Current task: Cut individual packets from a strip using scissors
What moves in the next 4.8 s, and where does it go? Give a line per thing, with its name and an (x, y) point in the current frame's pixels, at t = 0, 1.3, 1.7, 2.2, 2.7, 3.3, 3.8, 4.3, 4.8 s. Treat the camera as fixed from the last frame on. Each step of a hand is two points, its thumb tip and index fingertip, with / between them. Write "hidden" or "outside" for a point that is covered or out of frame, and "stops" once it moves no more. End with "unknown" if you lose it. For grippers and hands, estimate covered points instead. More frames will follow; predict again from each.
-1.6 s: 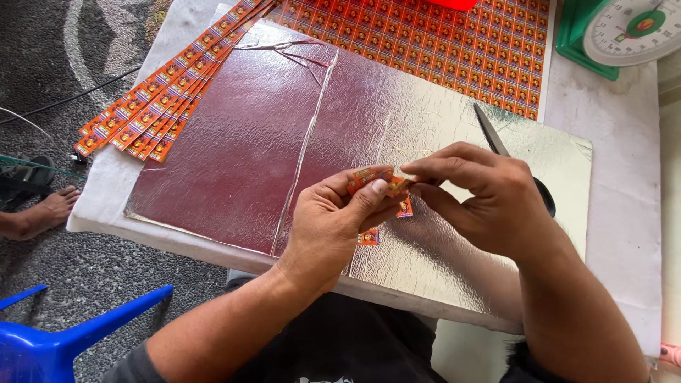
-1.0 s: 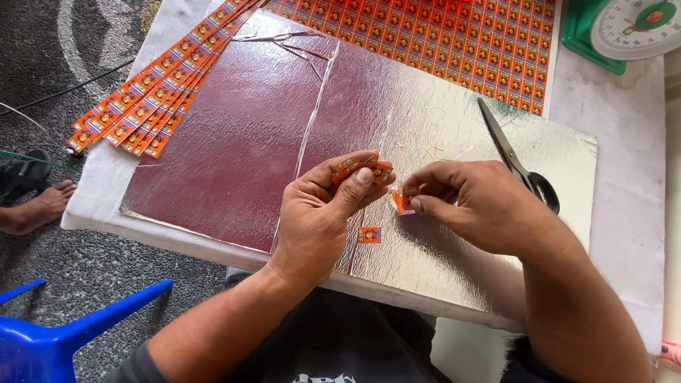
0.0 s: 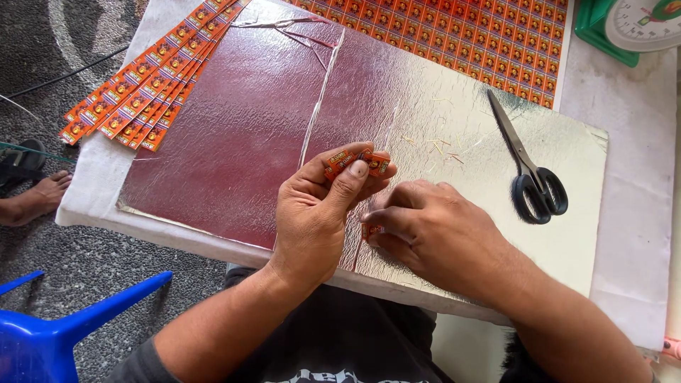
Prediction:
bunch of cut orange packets: (358, 162) (390, 174) (387, 178) (397, 193) (399, 200) (396, 179) (390, 174) stops
left hand: (359, 167)/(370, 147) (396, 184)/(411, 160) (399, 190)/(412, 167) (410, 208)/(400, 135) (390, 186)/(421, 171) (403, 196)/(418, 170) (395, 189)/(410, 164) (393, 185)/(404, 162) (393, 183)/(401, 158)
right hand: (366, 235)/(366, 228) (406, 187)/(414, 160) (421, 186)/(403, 164) (412, 197)/(402, 188) (411, 196)/(398, 168) (413, 182)/(418, 165) (414, 180)/(420, 169) (424, 173)/(426, 163) (417, 173)/(416, 160)

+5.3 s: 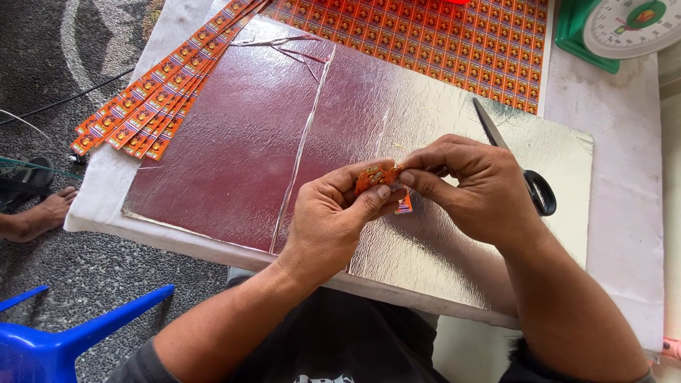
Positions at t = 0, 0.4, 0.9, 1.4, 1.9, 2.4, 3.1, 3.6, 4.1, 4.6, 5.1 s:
bunch of cut orange packets: (377, 177) (364, 172) (375, 181) (383, 189) (385, 183) (383, 179) (383, 183) (371, 183) (369, 178) (381, 184) (388, 188)
left hand: (387, 189)/(392, 164) (377, 183)/(378, 155) (391, 190)/(388, 159) (391, 198)/(404, 167) (389, 193)/(399, 166) (387, 189)/(394, 163) (394, 193)/(398, 162) (386, 187)/(389, 156) (372, 183)/(386, 155) (390, 195)/(396, 158) (399, 202)/(400, 158)
right hand: (403, 178)/(403, 168) (428, 188)/(422, 184) (418, 193)/(410, 179) (396, 191)/(393, 182) (408, 182)/(407, 176) (408, 177)/(406, 172) (406, 179)/(404, 171) (437, 172)/(435, 165) (411, 191)/(407, 182) (398, 186)/(395, 174) (399, 191)/(393, 170)

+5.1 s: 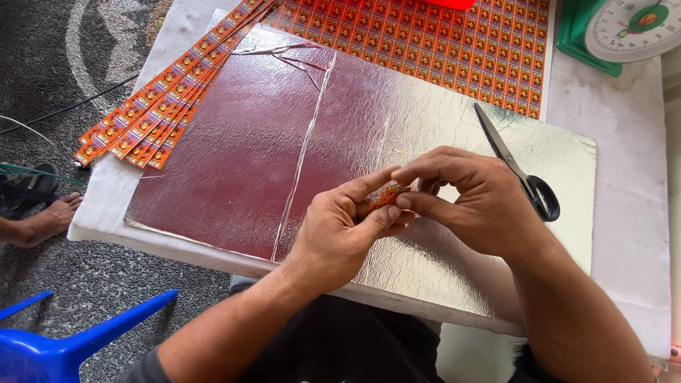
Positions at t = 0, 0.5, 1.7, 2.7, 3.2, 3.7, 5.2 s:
bunch of cut orange packets: (389, 196) (387, 196) (388, 198) (401, 202) (406, 199) (402, 210) (396, 199)
right hand: (401, 200)/(395, 178) (406, 194)/(405, 188) (406, 202)/(403, 192) (418, 206)/(411, 198) (420, 210)/(391, 184) (414, 216)/(397, 200) (401, 208)/(399, 202)

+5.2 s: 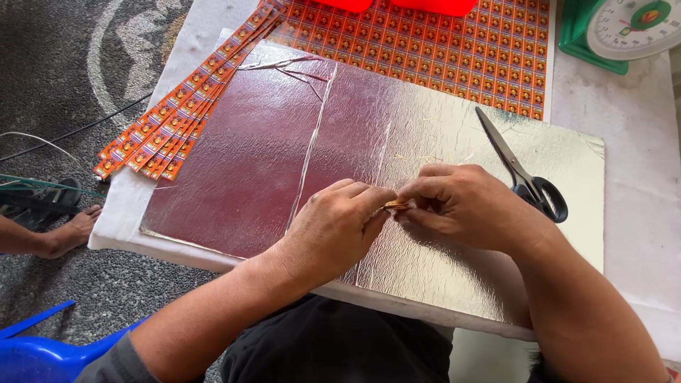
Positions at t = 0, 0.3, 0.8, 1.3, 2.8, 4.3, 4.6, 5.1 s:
bunch of cut orange packets: (397, 204) (397, 205) (394, 206) (394, 206) (420, 193) (437, 145) (437, 149) (428, 148)
left hand: (384, 213)/(395, 198) (382, 212)/(393, 196) (381, 213)/(390, 194) (385, 210)/(390, 204) (422, 203)/(404, 187) (431, 152)/(421, 155) (434, 160)/(420, 161) (427, 146)/(416, 148)
right hand: (401, 213)/(400, 207) (402, 215)/(394, 204) (401, 215)/(391, 203) (401, 213)/(390, 205) (420, 200)/(417, 187) (419, 167)/(434, 156) (425, 169)/(439, 162) (420, 166)/(432, 158)

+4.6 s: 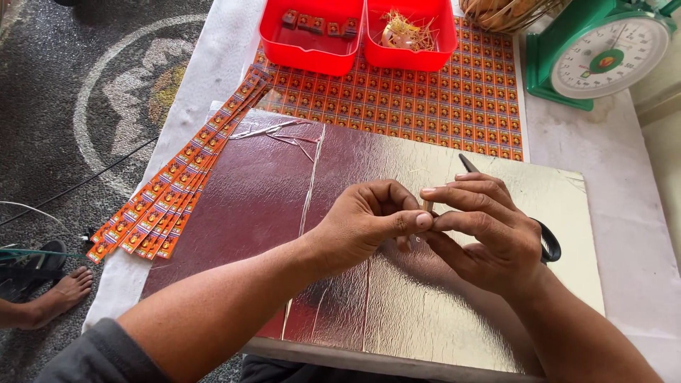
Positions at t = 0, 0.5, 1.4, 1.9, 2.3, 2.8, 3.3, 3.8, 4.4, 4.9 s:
bunch of cut orange packets: (429, 210) (420, 208) (390, 48) (334, 28) (334, 29) (333, 31) (343, 24) hidden hidden hidden
black-handled scissors: (513, 210) (513, 210) (513, 210) (513, 210) (513, 210) (513, 210) (513, 210) (513, 210) (503, 200) (541, 237)
left hand: (427, 221)/(414, 221) (418, 205)/(408, 206) (413, 187)/(416, 212) (410, 189)/(404, 215) (412, 195)/(407, 218) (414, 202)/(411, 222) (417, 207)/(413, 224) (412, 215)/(403, 223) (397, 214)/(395, 217) (410, 202)/(404, 160)
right hand: (419, 229)/(432, 223) (414, 226)/(425, 219) (391, 63)/(397, 48) (335, 30)/(338, 17) (333, 30)/(336, 17) (332, 32)/(330, 22) (337, 12)/(346, 7) (473, 140)/(475, 127) (514, 221)/(511, 192) (429, 233)/(430, 159)

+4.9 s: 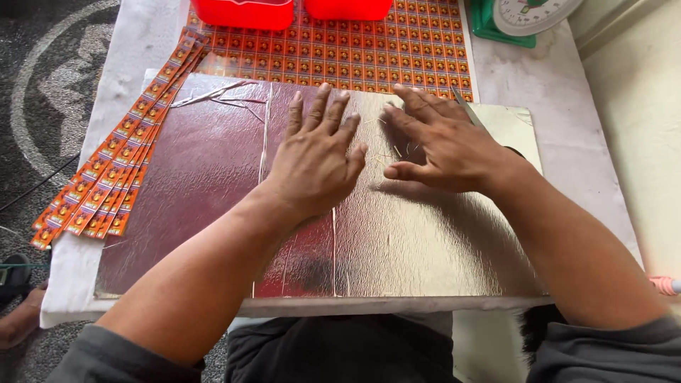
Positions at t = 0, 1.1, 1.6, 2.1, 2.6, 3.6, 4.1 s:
thin yellow packet trimmings: (400, 154) (400, 154) (400, 154) (371, 170) (372, 163) (373, 152) (378, 140)
left hand: (367, 149)/(358, 109) (341, 149)/(341, 130) (346, 170)/(334, 139) (392, 240)/(367, 147) (383, 231)/(348, 139) (378, 215)/(350, 132) (362, 175)/(380, 149)
right hand: (388, 175)/(383, 106) (389, 194)/(385, 117) (418, 236)/(412, 154) (378, 247)/(375, 149) (395, 253)/(368, 175) (386, 209)/(367, 138) (401, 137)/(399, 127)

